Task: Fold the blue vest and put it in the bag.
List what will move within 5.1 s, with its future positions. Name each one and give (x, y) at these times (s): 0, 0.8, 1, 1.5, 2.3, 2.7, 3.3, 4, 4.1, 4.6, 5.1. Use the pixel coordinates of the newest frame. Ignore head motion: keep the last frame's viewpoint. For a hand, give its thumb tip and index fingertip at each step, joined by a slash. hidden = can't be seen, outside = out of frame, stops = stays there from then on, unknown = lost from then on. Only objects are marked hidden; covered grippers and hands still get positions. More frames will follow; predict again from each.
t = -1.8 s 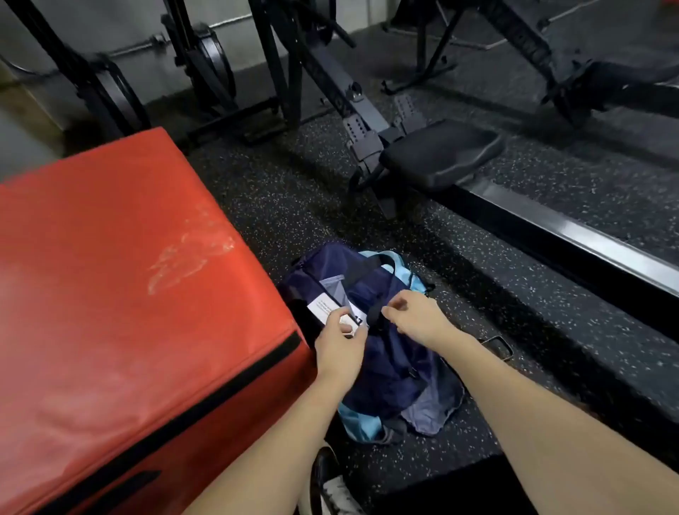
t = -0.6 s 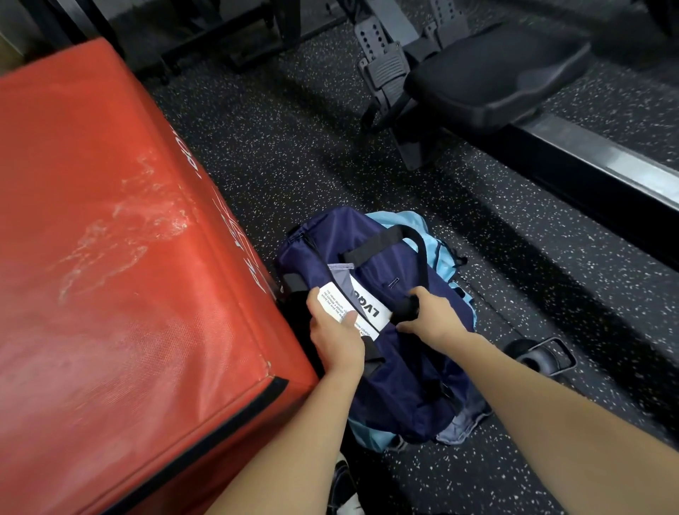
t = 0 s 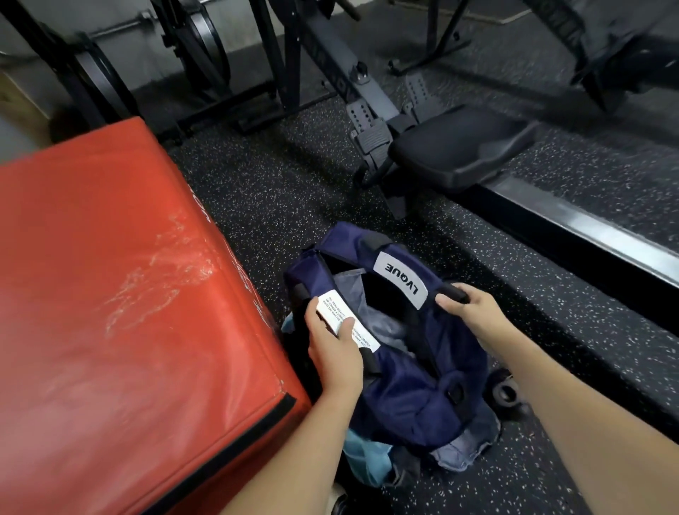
navy duffel bag: (390, 345) hidden hidden hidden hidden hidden hidden hidden hidden outside outside

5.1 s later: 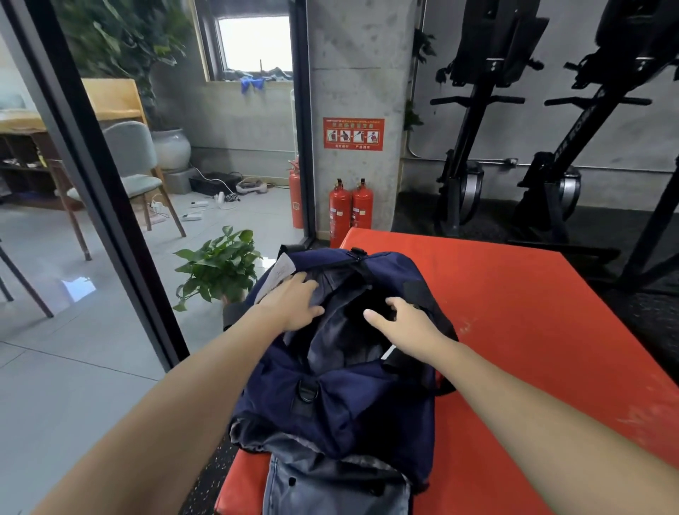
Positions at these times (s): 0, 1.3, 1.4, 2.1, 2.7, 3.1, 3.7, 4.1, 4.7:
navy duffel bag: (339, 372) (419, 393) stops
left hand: (323, 306)/(312, 287) outside outside outside outside outside outside unknown
right hand: (365, 310)/(388, 298) outside outside outside outside outside outside outside outside

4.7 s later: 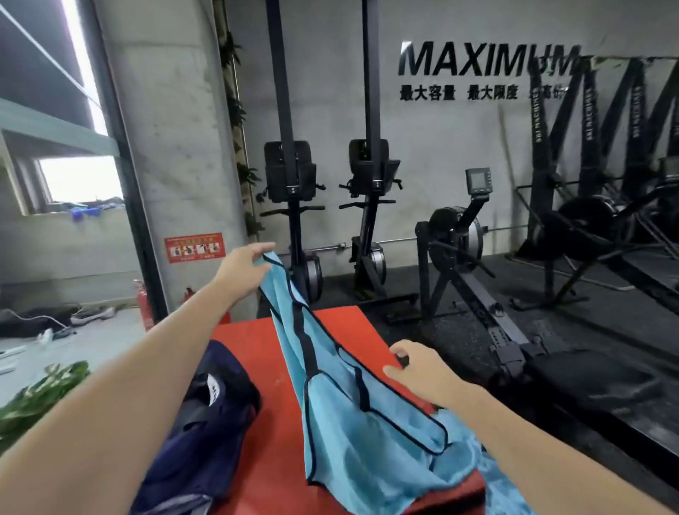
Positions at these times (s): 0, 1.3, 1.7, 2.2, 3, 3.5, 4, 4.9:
light blue vest with black trim: (355, 409) (358, 469) (361, 468) (351, 452) (331, 415) (322, 293) (336, 346) (348, 412)
left hand: (265, 267)/(276, 248) (364, 430)/(361, 432) (374, 419)/(373, 422) (312, 370)/(317, 370) (250, 323)/(250, 307) (216, 151)/(215, 116) (243, 230)/(257, 213) (330, 452)/(338, 441)
right hand: (384, 370)/(390, 353) (419, 424)/(401, 416) (397, 407)/(388, 404) (359, 387)/(366, 392) (391, 343)/(391, 340) (410, 177)/(419, 199) (370, 227)/(376, 240) (360, 453)/(359, 451)

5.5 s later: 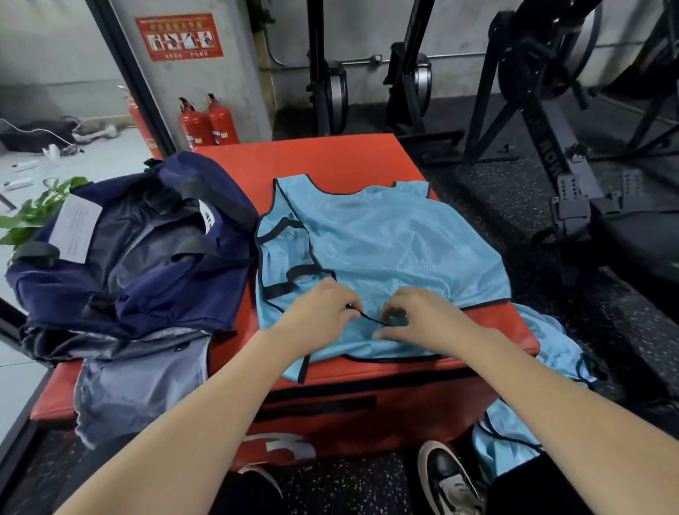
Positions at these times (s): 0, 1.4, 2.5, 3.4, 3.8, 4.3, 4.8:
light blue vest with black trim: (377, 265) (358, 269) (365, 269) stops
left hand: (357, 310)/(360, 312) (268, 301)/(263, 309) (333, 364)/(337, 351) (297, 373)/(306, 360) (303, 351)/(288, 348) (287, 337)/(289, 330) (285, 329)/(289, 330)
right hand: (373, 335)/(384, 322) (432, 288)/(424, 290) (379, 365)/(378, 352) (442, 338)/(435, 333) (437, 330)/(439, 330) (314, 320)/(309, 314) (294, 317)/(297, 314)

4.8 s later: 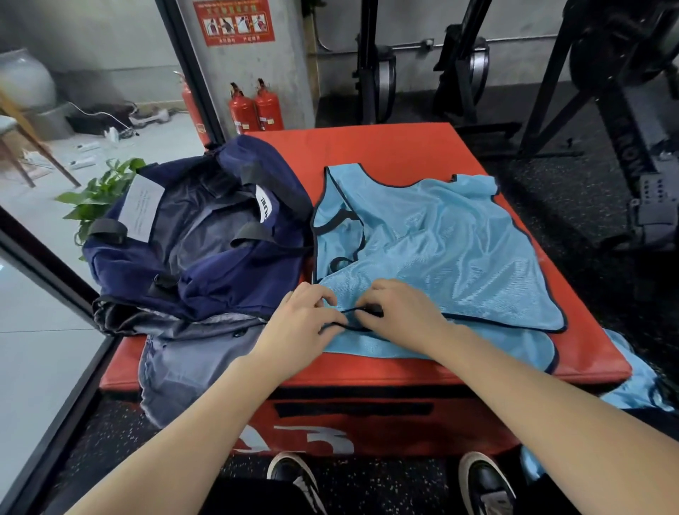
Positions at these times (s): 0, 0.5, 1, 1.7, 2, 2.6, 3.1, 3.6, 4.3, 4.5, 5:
light blue vest with black trim: (430, 265) (424, 261) (436, 261) (482, 130) (513, 78) (479, 117) (447, 185) (453, 179) (515, 92) (501, 117) (450, 191)
left hand: (343, 324)/(345, 326) (346, 305)/(353, 302) (351, 274)/(354, 272) outside unknown
right hand: (352, 312)/(353, 309) (360, 317)/(362, 306) (435, 315)/(436, 306) outside unknown

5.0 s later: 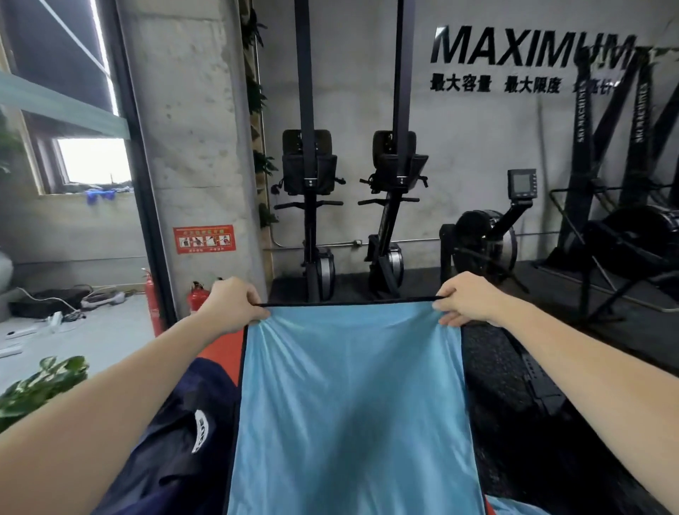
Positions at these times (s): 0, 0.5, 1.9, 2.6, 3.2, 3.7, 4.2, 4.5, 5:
light blue vest with black trim: (355, 414) (341, 273) outside outside outside outside outside outside outside
left hand: (269, 315)/(257, 319) (243, 169)/(247, 167) outside (263, 472)/(263, 453) (403, 435)/(405, 429) (394, 441)/(392, 428) (284, 483)/(287, 453) (276, 480)/(281, 463) (275, 461)/(269, 454)
right hand: (437, 308)/(438, 305) (431, 179)/(432, 180) outside (428, 450)/(431, 452) (423, 432)/(422, 432) (428, 432)/(431, 428) (416, 454)/(413, 440) (418, 454)/(419, 441) (421, 439)/(425, 442)

